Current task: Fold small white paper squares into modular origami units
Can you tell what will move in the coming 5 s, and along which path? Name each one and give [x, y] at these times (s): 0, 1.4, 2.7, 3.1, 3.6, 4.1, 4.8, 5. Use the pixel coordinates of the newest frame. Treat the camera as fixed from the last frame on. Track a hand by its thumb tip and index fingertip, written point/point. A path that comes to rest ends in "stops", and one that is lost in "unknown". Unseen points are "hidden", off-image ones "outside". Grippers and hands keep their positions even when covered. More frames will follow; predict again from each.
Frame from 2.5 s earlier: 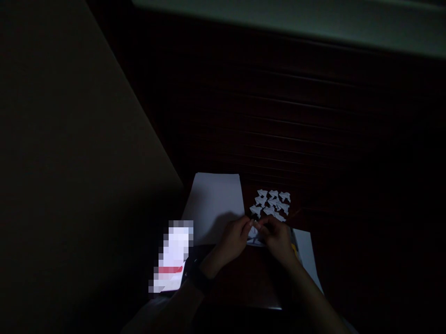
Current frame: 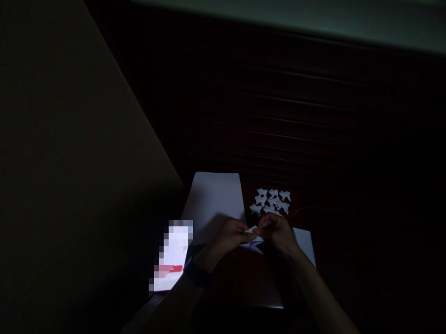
left hand: [256, 236]/[247, 242] [251, 219]/[247, 232] [256, 231]/[255, 234] [256, 232]/[248, 237] [259, 236]/[254, 239] [257, 236]/[254, 234] [256, 230]/[253, 237] [257, 232]/[255, 239]
right hand: [257, 230]/[261, 227] [258, 220]/[256, 220] [259, 222]/[258, 224] [257, 225]/[256, 227] [258, 228]/[257, 223] [260, 228]/[257, 229] [256, 236]/[254, 228] [255, 241]/[253, 231]

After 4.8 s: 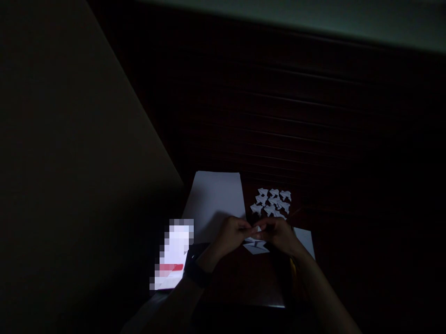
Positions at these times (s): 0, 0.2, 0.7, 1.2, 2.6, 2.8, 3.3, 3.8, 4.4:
small white folded paper unit: [256, 241] [255, 244] [256, 245] [256, 246] [252, 218] [251, 214] [249, 218] [250, 228] [252, 226]
left hand: [257, 230]/[254, 237] [258, 231]/[256, 239] [256, 233]/[254, 240] [256, 230]/[256, 234] [253, 215]/[253, 223] [249, 213]/[250, 217] [249, 215]/[248, 209] [252, 217]/[251, 216] [251, 216]/[251, 216]
right hand: [256, 236]/[255, 228] [255, 241]/[254, 230] [256, 238]/[255, 226] [255, 239]/[253, 222] [263, 218]/[260, 217] [260, 228]/[258, 214] [259, 232]/[256, 217] [259, 226]/[257, 220] [262, 219]/[260, 221]

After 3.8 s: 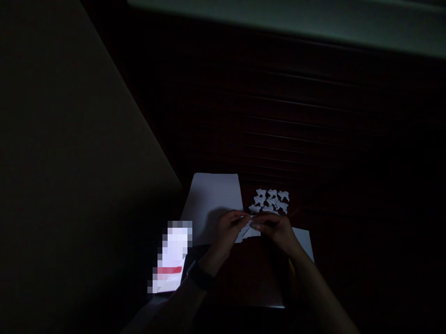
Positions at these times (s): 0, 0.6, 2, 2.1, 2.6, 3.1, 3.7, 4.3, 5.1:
small white folded paper unit: [248, 228] [250, 227] [249, 228] [249, 228] [249, 232] [250, 236] [250, 238] stops
left hand: [249, 218]/[249, 216] [249, 217]/[249, 217] [252, 224]/[256, 213] [252, 224]/[255, 214] [252, 225]/[254, 217] [253, 224]/[254, 222] [248, 222]/[251, 227] [251, 225]/[253, 233] [252, 228]/[253, 235]

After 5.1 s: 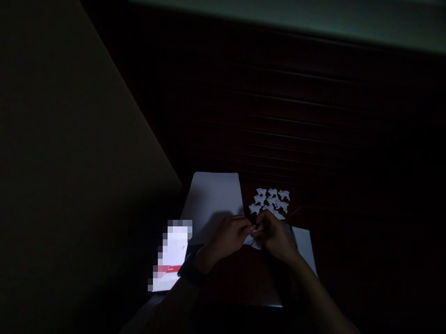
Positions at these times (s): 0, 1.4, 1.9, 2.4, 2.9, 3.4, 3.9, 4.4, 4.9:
small white folded paper unit: [252, 238] [253, 235] [253, 232] [253, 233] [253, 240] [249, 224] [252, 227] stops
left hand: [252, 227]/[254, 234] [251, 225]/[251, 231] [250, 221]/[250, 228] [249, 220]/[249, 228] [252, 225]/[252, 232] [244, 213]/[244, 223] [246, 216]/[246, 222] stops
right hand: [255, 233]/[258, 224] [251, 236]/[252, 219] [250, 236]/[250, 223] [251, 230]/[254, 219] [252, 233]/[253, 221] [254, 228]/[255, 212] [253, 233]/[251, 220] stops

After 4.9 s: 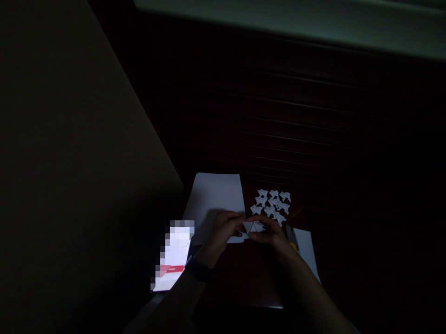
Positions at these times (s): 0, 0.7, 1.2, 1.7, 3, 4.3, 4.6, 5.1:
right hand: [253, 236]/[250, 221] [253, 229]/[251, 220] [252, 227]/[251, 222] [253, 236]/[249, 228] [254, 226]/[251, 226] [258, 222]/[257, 224] [257, 222]/[255, 225] [256, 227]/[255, 211]

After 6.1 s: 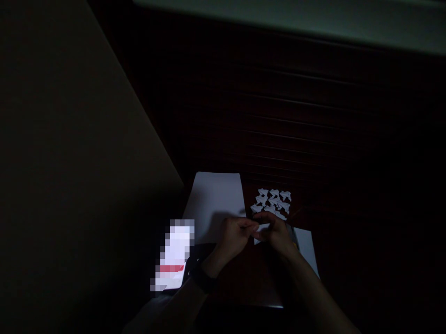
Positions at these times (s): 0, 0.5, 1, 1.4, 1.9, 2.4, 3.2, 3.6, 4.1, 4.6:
small white folded paper unit: [260, 232] [260, 231] [259, 230] [259, 231] [259, 231] [257, 230] [253, 227] [249, 222] stops
left hand: [256, 226]/[260, 227] [255, 224]/[257, 226] [256, 222]/[256, 222] [258, 223]/[254, 235] [258, 225]/[251, 238] [260, 226]/[257, 237] [257, 220]/[255, 229] [252, 215]/[250, 225] [251, 214]/[255, 219] [255, 220]/[257, 217]
right hand: [256, 232]/[256, 217] [256, 233]/[254, 221] [258, 230]/[257, 218] [259, 231]/[257, 218] [261, 231]/[259, 217] [262, 237]/[259, 218] [262, 231]/[263, 214] [263, 225]/[266, 211] [264, 221]/[264, 215] [261, 222]/[260, 217]

